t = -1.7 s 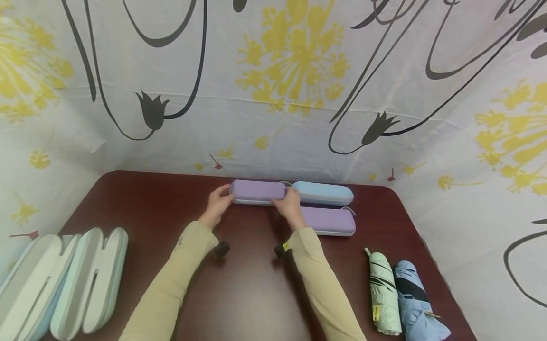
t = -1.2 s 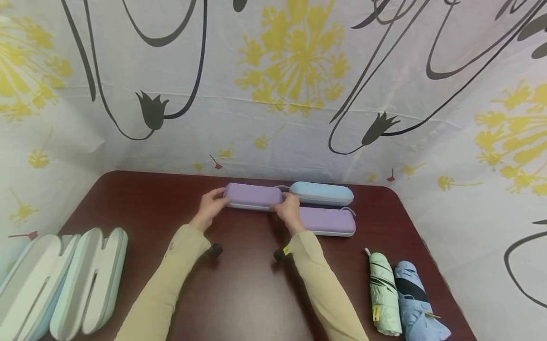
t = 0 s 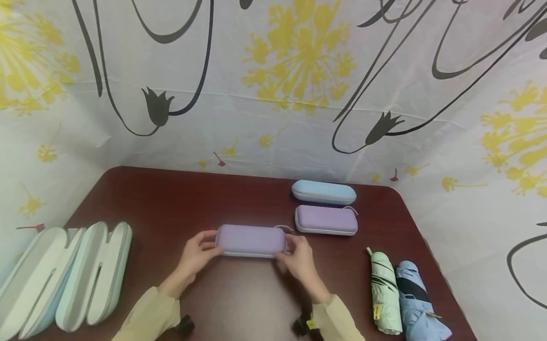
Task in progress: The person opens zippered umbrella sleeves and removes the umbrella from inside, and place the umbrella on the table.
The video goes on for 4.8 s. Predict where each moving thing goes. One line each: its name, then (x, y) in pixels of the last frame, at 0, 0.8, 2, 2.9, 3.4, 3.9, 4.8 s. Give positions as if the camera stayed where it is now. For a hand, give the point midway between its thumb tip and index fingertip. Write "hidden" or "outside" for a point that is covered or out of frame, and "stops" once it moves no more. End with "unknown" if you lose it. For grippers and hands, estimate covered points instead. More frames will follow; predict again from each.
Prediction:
purple zippered case: (251, 241) (256, 264) (256, 265) (256, 267) (256, 265) (255, 263) (254, 260)
left hand: (225, 241) (227, 262) (236, 260) (236, 261) (236, 263) (235, 265) (237, 270)
right hand: (286, 246) (294, 269) (289, 251) (291, 253) (300, 257) (303, 268) (288, 273)

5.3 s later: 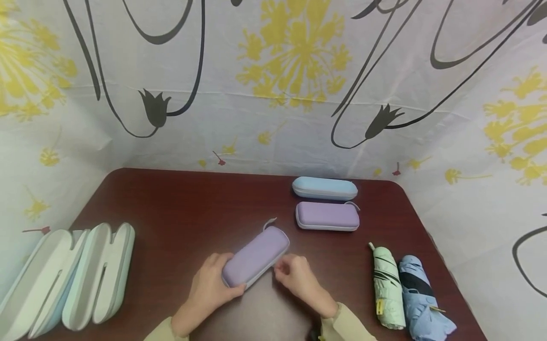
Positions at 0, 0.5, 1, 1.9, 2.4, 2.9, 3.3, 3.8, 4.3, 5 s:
left hand: (243, 272) (250, 272) (253, 274) (265, 233) (251, 234) (241, 236) (239, 240) (237, 247) (235, 252) (234, 253)
right hand: (282, 272) (274, 282) (276, 284) (277, 283) (284, 289) (290, 290) (289, 294) (295, 289) (297, 285) (300, 279)

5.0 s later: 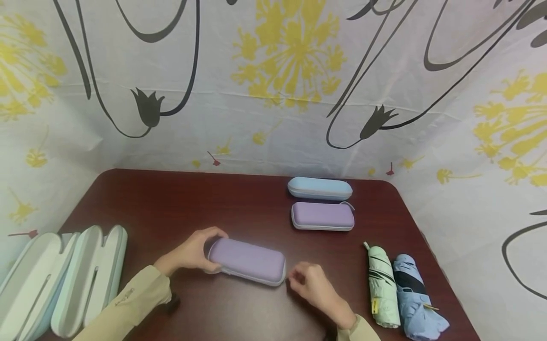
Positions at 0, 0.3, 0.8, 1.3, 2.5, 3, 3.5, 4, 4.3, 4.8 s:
left hand: (229, 254) (231, 253) (230, 254) (233, 254) (232, 256) (232, 256) (226, 249) (237, 231) (248, 227) (260, 248)
right hand: (296, 280) (299, 276) (300, 273) (301, 271) (255, 280) (270, 259) (286, 260) (277, 287) (268, 293) (276, 277)

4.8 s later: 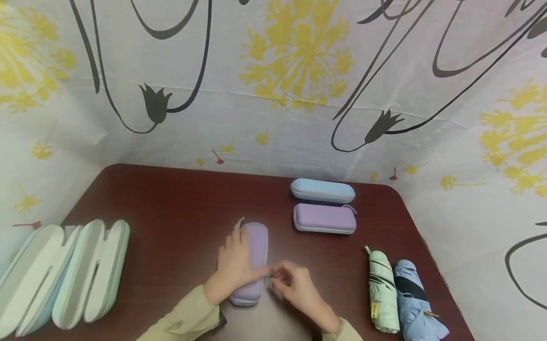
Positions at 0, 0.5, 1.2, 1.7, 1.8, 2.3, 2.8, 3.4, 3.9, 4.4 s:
purple zippered case: (249, 263) (244, 262) (237, 261) (237, 263) (237, 263) (238, 263) (236, 259) (206, 254) (170, 254) (157, 255)
purple folded umbrella: hidden hidden (246, 266) (250, 266) (250, 266) (252, 264) (260, 257) (304, 269) (348, 280) (364, 289)
left hand: (261, 248) (250, 244) (231, 252) (231, 258) (230, 256) (232, 258) (231, 255) (195, 249) (162, 247) (156, 248)
right hand: (277, 278) (276, 273) (260, 251) (254, 247) (253, 247) (251, 243) (264, 234) (306, 246) (352, 258) (369, 268)

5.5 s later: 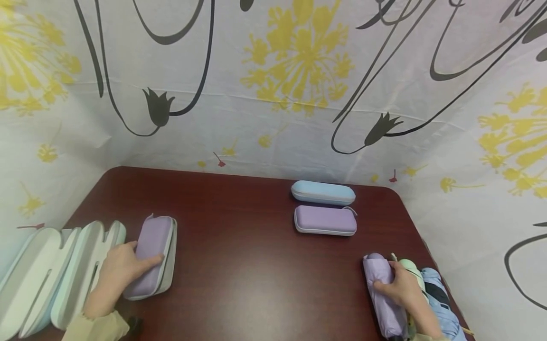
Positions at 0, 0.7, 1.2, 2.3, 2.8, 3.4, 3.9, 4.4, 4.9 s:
purple zippered case: (326, 221) (326, 221) (326, 221) (326, 221) (326, 220) (325, 220) (311, 224) (285, 235) (266, 248)
left hand: (153, 251) (159, 249) (191, 225) (295, 212) (304, 216) (306, 218) (291, 222) (264, 232) (243, 247)
right hand: (388, 273) (386, 274) (373, 256) (356, 228) (355, 223) (354, 222) (340, 226) (315, 236) (299, 249)

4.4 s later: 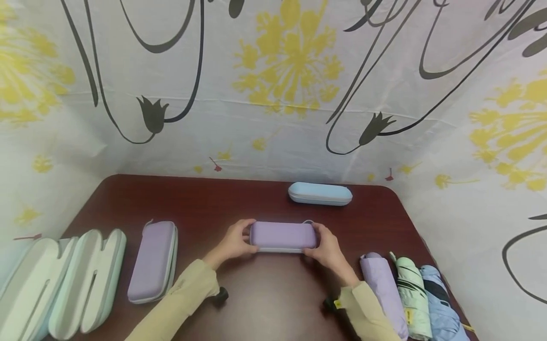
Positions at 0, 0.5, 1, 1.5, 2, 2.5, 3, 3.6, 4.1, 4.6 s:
purple zippered case: (283, 237) (264, 250) (260, 255) (260, 255) (261, 256) (261, 256) (261, 257) (258, 255) stops
left hand: (261, 235) (241, 250) (241, 254) (244, 254) (244, 253) (244, 254) (244, 255) (243, 260) (242, 262) (239, 269)
right hand: (313, 237) (297, 250) (300, 245) (293, 239) (292, 239) (294, 240) (303, 249) (304, 257) (292, 262) (290, 259)

